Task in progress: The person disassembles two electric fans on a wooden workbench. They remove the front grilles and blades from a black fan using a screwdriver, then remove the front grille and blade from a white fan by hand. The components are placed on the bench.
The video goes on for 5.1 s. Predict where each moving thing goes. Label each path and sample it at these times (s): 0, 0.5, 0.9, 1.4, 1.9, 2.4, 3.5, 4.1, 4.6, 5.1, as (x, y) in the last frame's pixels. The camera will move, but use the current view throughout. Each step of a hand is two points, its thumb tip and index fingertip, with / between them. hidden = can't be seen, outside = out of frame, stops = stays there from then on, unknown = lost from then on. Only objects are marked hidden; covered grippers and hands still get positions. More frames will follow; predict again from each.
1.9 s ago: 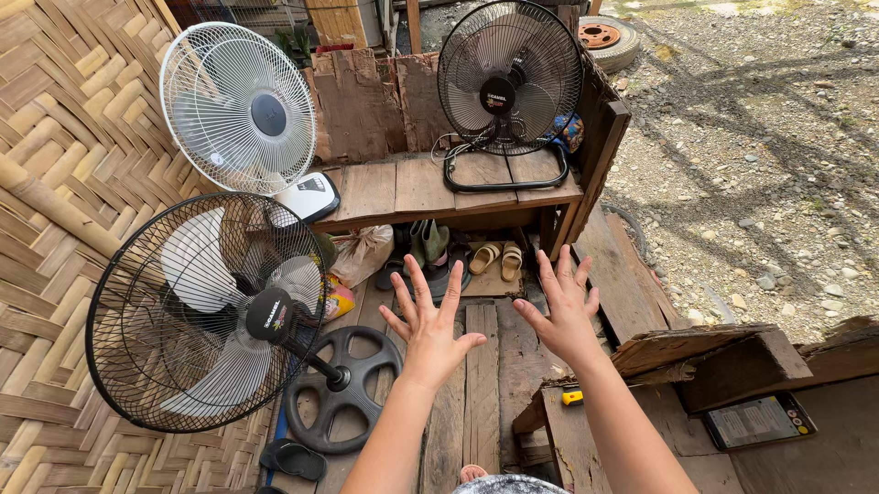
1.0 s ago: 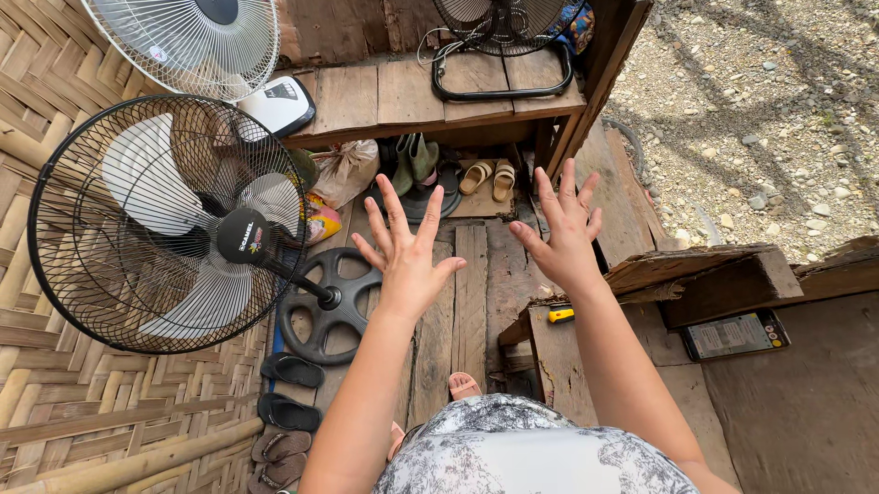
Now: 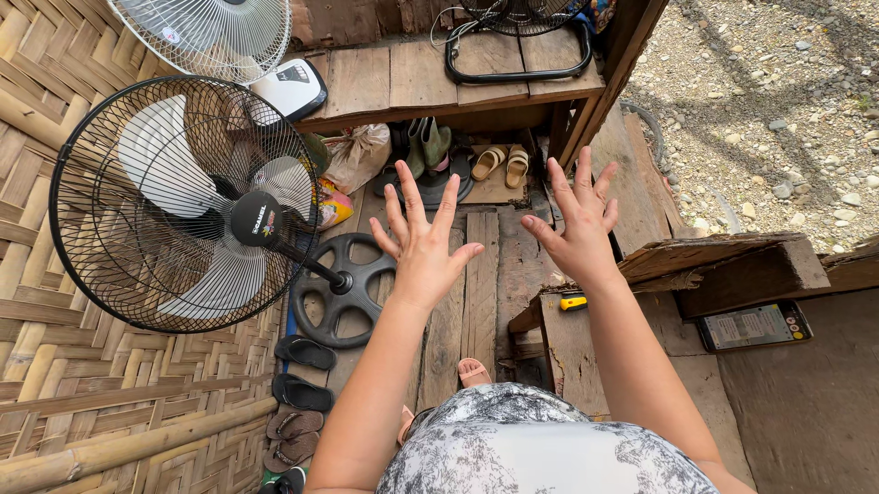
black wire front fan grille: (522, 12) (522, 12) (522, 12) (522, 12) (522, 12) (522, 12) (522, 12) (506, 2) (514, 20) (527, 20)
left hand: (481, 251)/(456, 177) (458, 259)/(458, 211) (393, 260)/(398, 252) (394, 218)/(400, 192) (410, 115)/(418, 96) (468, 31)/(469, 14) outside outside outside outside
right hand: (521, 222)/(549, 165) (500, 229)/(521, 171) (460, 261)/(468, 209) (483, 228)/(512, 168) (538, 83)/(544, 59) (555, 32)/(565, 1) outside outside outside outside

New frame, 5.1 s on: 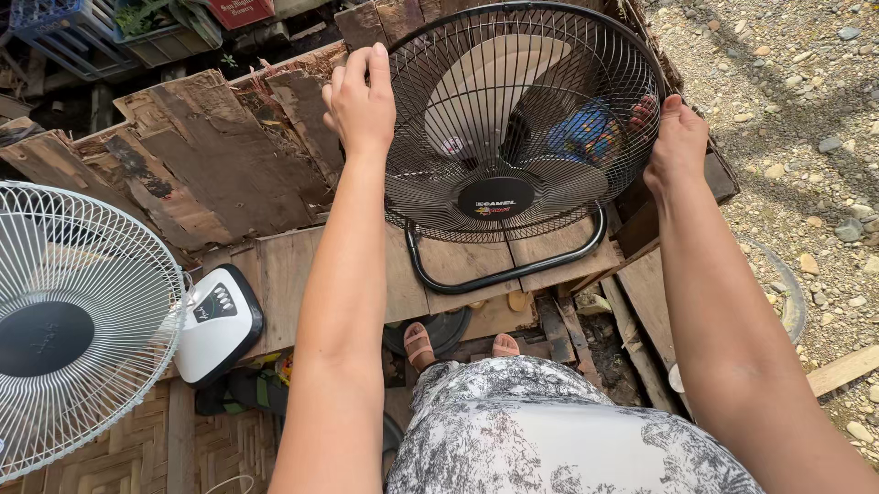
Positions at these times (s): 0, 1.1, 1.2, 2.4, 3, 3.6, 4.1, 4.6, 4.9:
black wire front fan grille: (500, 154) (479, 140) (479, 142) (473, 145) (467, 173) (478, 155) (483, 151) (487, 154) (500, 155)
left hand: (380, 48)/(376, 53) (648, 97)/(645, 31) (650, 95)/(644, 32) (632, 64)/(641, 31) (343, 97)/(343, 72) (353, 141)/(357, 140) (359, 121)/(350, 137) (350, 121)/(355, 137) (355, 170)/(372, 164)
right hand: (678, 91)/(646, 103) (659, 76)/(660, 97) (658, 79)/(656, 98) (673, 88)/(664, 81) (400, 112)/(394, 74) (372, 171)/(340, 113) (384, 172)/(348, 110) (388, 163)/(349, 136) (424, 204)/(385, 183)

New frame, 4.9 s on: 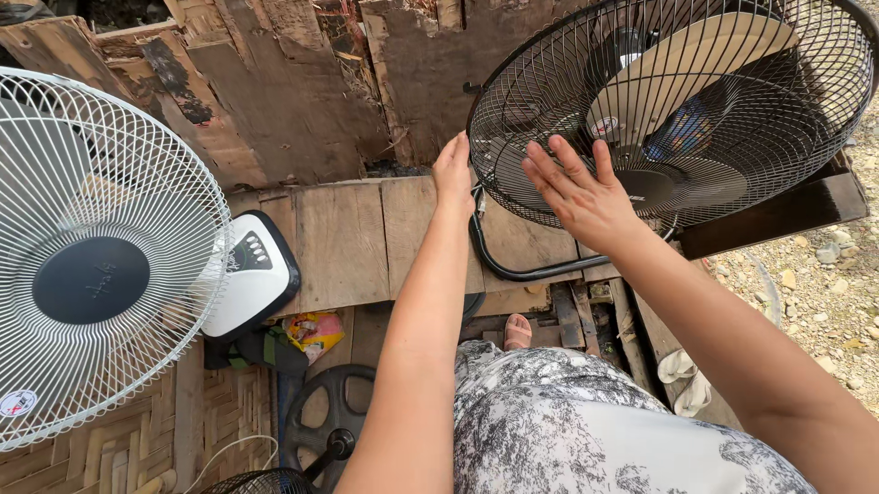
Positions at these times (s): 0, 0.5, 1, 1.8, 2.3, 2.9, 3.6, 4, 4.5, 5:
black wire front fan grille: (652, 148) (646, 152) (651, 160) (595, 149) (574, 148) (577, 143) (565, 126) (594, 120) (583, 81) (577, 76)
left hand: (462, 132)/(474, 128) (491, 192)/(519, 196) (503, 194)/(516, 184) (618, 252)/(618, 237) (637, 250)/(666, 228) (644, 247)/(674, 226) (565, 227)/(559, 219) (576, 218)/(568, 208) (573, 184)/(556, 187) (576, 183)/(538, 198)
right hand: (562, 189)/(526, 157) (560, 262)/(536, 237) (566, 261)/(544, 238) (658, 231)/(648, 226) (653, 210)/(641, 204) (667, 200)/(660, 197) (726, 209)/(681, 187) (742, 185)/(692, 180) (706, 163)/(683, 165) (676, 178)/(655, 177)

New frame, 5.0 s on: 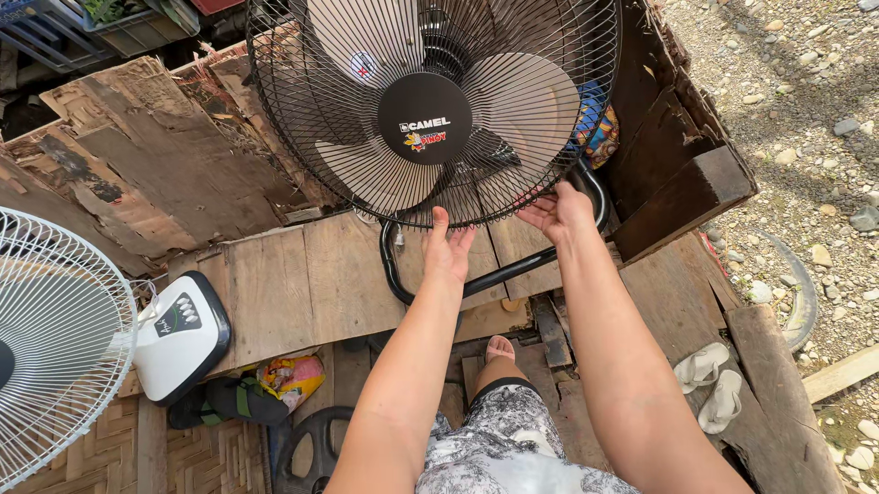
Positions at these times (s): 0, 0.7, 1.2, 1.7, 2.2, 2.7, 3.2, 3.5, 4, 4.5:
black wire front fan grille: (426, 110) (446, 123) (468, 172) (468, 189) (465, 183) (429, 222) (344, 291) (307, 372) (299, 356) (307, 315)
left hand: (440, 212)/(435, 229) (424, 231)/(414, 241) (295, 211)/(324, 206) (298, 217)/(325, 218) (285, 220)/(319, 211) (247, 259)/(275, 252) (189, 348)/(213, 319) (126, 393)/(180, 348) (219, 407)/(230, 392) (288, 399)/(278, 391)
right hand: (557, 186)/(538, 188) (595, 173)/(580, 186) (626, 206)/(604, 205) (645, 192)/(606, 170) (647, 188)/(612, 174) (614, 240)/(584, 219) (503, 291)/(480, 267) (464, 304)/(434, 290) (396, 308)/(399, 310) (405, 308)/(411, 268)

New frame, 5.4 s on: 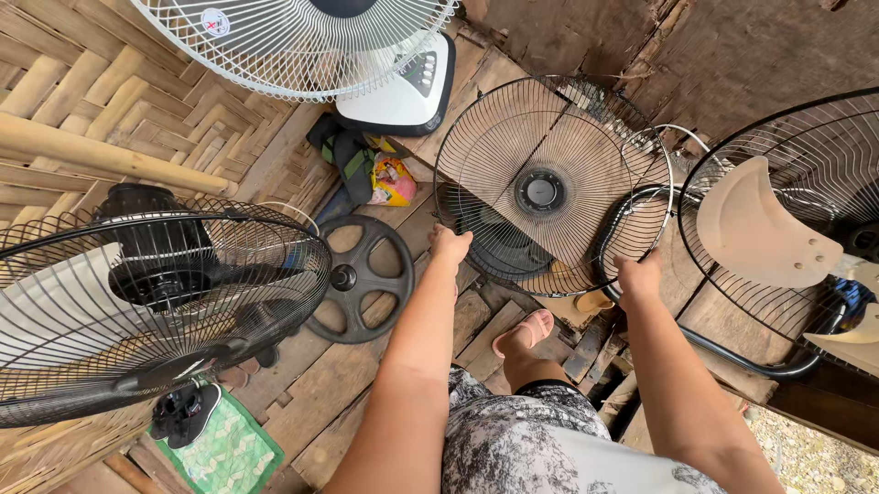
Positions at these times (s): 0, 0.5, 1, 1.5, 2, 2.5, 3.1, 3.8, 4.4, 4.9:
black wire front fan grille: (543, 189) (566, 208) stops
three-wing metal fan blade: (824, 261) (824, 261) (824, 261) (824, 261) (824, 261) (824, 261) (824, 261) (824, 261) (824, 261) outside
black floor fan body with rear cage: (817, 220) (817, 220) (817, 220) (817, 220) (817, 220) (817, 220) (817, 220) (817, 220) (817, 220) outside
left hand: (472, 232)/(432, 222) (556, 253)/(574, 225) (629, 400)/(667, 398) outside outside outside outside outside outside outside
right hand: (616, 260)/(644, 245) (602, 257)/(635, 241) (647, 401)/(670, 397) outside outside outside outside outside outside outside

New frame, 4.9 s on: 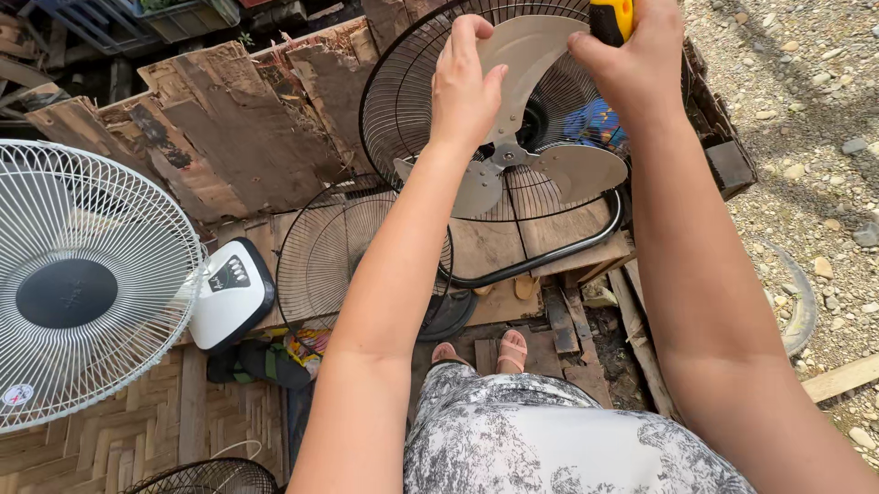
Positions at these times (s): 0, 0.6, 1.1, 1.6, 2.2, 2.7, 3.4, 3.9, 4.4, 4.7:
three-wing metal fan blade: (508, 152) (504, 161) (507, 177) (506, 180) (520, 171) (517, 175) (502, 173) (499, 176) (508, 177) (511, 181)
black floor fan body with rear cage: (522, 117) (529, 121) (517, 134) (506, 146) (539, 129) (560, 118) (555, 129) (545, 126) stops
yellow and black screwdriver: (610, 21) (595, 71) hidden hidden (622, 105) (633, 103) (668, 97) (658, 81) (637, 85) (628, 94)
left hand: (504, 70)/(483, 28) (458, 104)/(444, 91) (421, 150)/(406, 136) (501, 131)/(495, 115) (608, 162)/(612, 136) (579, 204)/(572, 166) (506, 171)/(503, 177) (509, 176)/(506, 169) (525, 181)/(521, 169) (530, 184)/(526, 172)
right hand: (582, 45)/(605, 6) (586, 93)/(589, 28) unknown

